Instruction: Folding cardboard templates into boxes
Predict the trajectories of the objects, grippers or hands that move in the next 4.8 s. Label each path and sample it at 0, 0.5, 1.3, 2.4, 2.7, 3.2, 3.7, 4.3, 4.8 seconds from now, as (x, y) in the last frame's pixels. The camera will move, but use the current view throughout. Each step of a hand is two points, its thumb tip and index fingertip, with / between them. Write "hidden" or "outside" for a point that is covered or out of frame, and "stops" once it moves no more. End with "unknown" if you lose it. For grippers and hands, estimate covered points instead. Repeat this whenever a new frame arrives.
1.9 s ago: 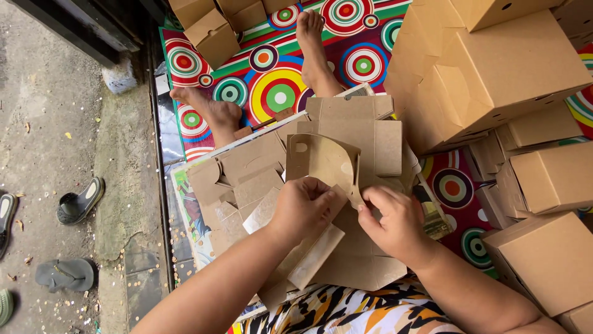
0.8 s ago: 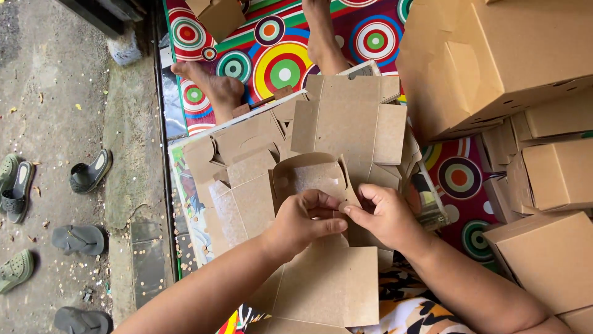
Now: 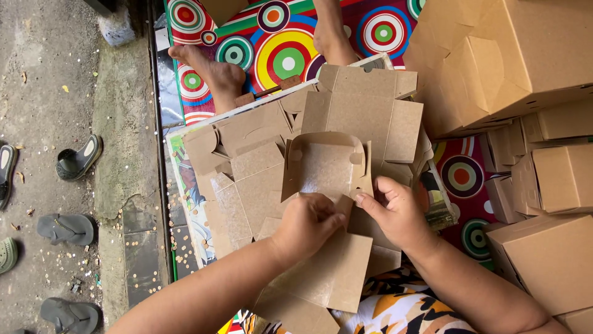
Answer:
brown cardboard box template: (320, 223) (322, 215) (317, 221) (320, 225) (320, 228) (320, 228) (324, 225) (324, 227) (332, 230)
left hand: (343, 219)/(336, 217) (343, 199)/(338, 199) (347, 203)/(339, 201) (345, 201)/(342, 190) (346, 205)/(345, 195) (344, 204)/(344, 194) (345, 192)/(346, 188) (344, 196)/(343, 194) (345, 195)/(344, 196)
right hand: (352, 192)/(358, 199) (346, 192)/(361, 200) (341, 194)/(360, 201) (357, 187)/(352, 194) (360, 188)/(355, 194) (356, 190)/(354, 196) (359, 182)/(356, 189) (361, 186)/(358, 196) (357, 189)/(369, 195)

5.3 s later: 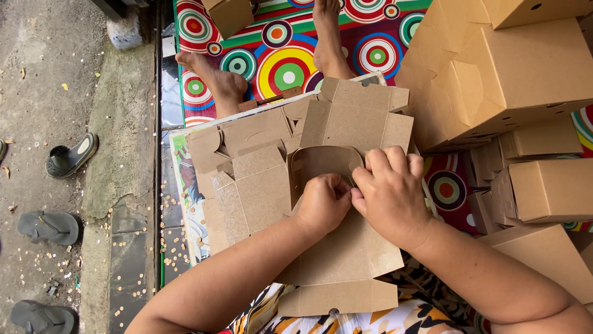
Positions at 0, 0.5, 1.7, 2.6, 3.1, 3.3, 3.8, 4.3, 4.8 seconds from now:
brown cardboard box template: (335, 230) (337, 229) (325, 215) (360, 191) (368, 188) (364, 189) (354, 196) (361, 206) (364, 208)
left hand: (352, 192)/(348, 193) (349, 189)/(346, 192) (344, 189)/(342, 194) (392, 199)/(390, 196) (414, 205)/(416, 198) (366, 179)/(368, 129) (313, 174)/(315, 176) (326, 186)/(330, 176) (329, 169)/(336, 166)
right hand: (359, 193)/(366, 184) (355, 179)/(353, 179) (358, 207)/(358, 212) (382, 204)/(383, 201) (386, 210)/(386, 210) (388, 209)/(374, 191) (369, 230)/(361, 197) (329, 203)/(332, 187) (334, 199)/(340, 195)

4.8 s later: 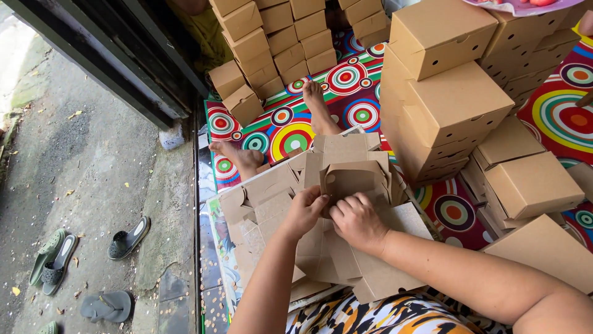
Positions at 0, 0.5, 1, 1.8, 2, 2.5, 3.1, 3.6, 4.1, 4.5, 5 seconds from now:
brown cardboard box template: (361, 225) (363, 225) (360, 222) (353, 190) (338, 188) (336, 208) (335, 207) (330, 211) (335, 211) (341, 212) (341, 213)
left hand: (326, 197)/(332, 195) (322, 194)/(323, 202) (321, 192)/(325, 193) (316, 190)/(316, 201) (295, 206)/(297, 209) (301, 232)/(300, 236) (307, 236)/(300, 221) (298, 236)/(296, 223) (313, 237)/(294, 220) (298, 233)/(299, 231) (305, 243)/(303, 239)
right hand: (334, 220)/(337, 216) (334, 225)/(338, 211) (343, 213)/(345, 210) (334, 212)/(335, 195) (316, 205)/(317, 208) (315, 226)/(313, 221) (317, 231)/(312, 216) (316, 241)/(310, 222) (316, 246)/(313, 236) (318, 236)/(314, 229) (312, 226)/(311, 227)

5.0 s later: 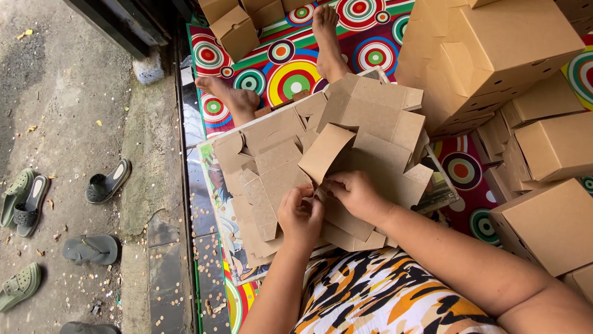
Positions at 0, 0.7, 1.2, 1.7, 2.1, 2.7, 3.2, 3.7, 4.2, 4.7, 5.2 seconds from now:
brown cardboard box template: (357, 169) (350, 171) (350, 171) (350, 172) (348, 172) (344, 173) (348, 180) (342, 182) (338, 186) (333, 188) (329, 181)
left hand: (314, 199)/(313, 195) (313, 199)/(308, 197) (316, 199)/(311, 199) (319, 202)/(312, 199) (312, 202)/(306, 201) (310, 199)/(305, 199) (312, 197)/(306, 200) (312, 198)/(285, 183) (315, 209)/(285, 178) (307, 220)/(282, 173) (266, 211)/(262, 169)
right hand: (323, 182)/(321, 182) (321, 187)/(318, 185) (325, 191)/(322, 187) (327, 194)/(321, 188) (320, 194)/(313, 185) (318, 193)/(313, 186) (322, 191)/(319, 182) (309, 194)/(310, 189) (295, 199)/(304, 193) (293, 208)/(305, 202) (297, 198)/(299, 201)

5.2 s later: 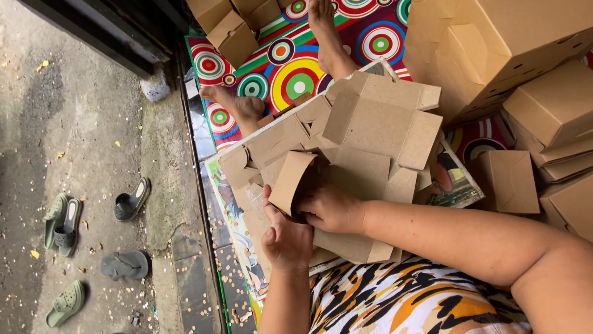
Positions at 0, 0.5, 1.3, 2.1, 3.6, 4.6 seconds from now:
brown cardboard box template: (334, 193) (333, 196) (334, 196) (310, 208) (327, 217) (351, 223)
left hand: (270, 232)/(264, 186) (278, 212)/(272, 185) (279, 214)/(274, 186) (238, 234)/(250, 207) (296, 237)/(296, 222) (309, 240)/(308, 232)
right hand: (302, 215)/(305, 217) (305, 219)/(295, 219) (293, 220)/(290, 219) (357, 180)/(356, 153) (308, 182)/(327, 187) (328, 227)/(337, 231)

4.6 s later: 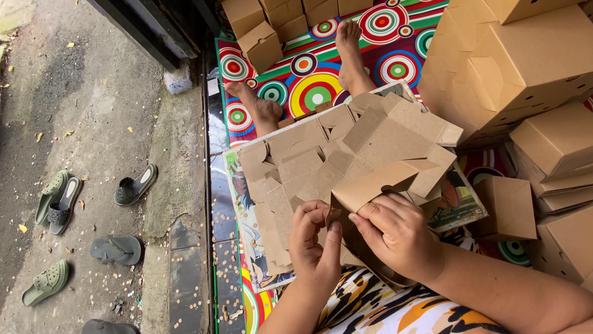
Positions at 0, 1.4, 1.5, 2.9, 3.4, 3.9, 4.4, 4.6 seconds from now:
brown cardboard box template: (375, 212) (375, 198) (375, 198) (375, 198) (373, 201) (374, 201) (372, 205) (365, 205)
left hand: (335, 223)/(334, 215) (343, 220)/(339, 224) (342, 214)/(337, 217) (339, 219)/(337, 222) (339, 217)/(336, 224) (340, 217)/(336, 222) (345, 230)/(321, 226) (355, 226)/(325, 200)
right hand: (353, 213)/(361, 218) (357, 216)/(356, 217) (355, 214)/(355, 212) (358, 218)/(370, 228) (357, 220)/(351, 219) (349, 221)/(342, 208) (341, 229)/(332, 219) (335, 227)/(326, 221)

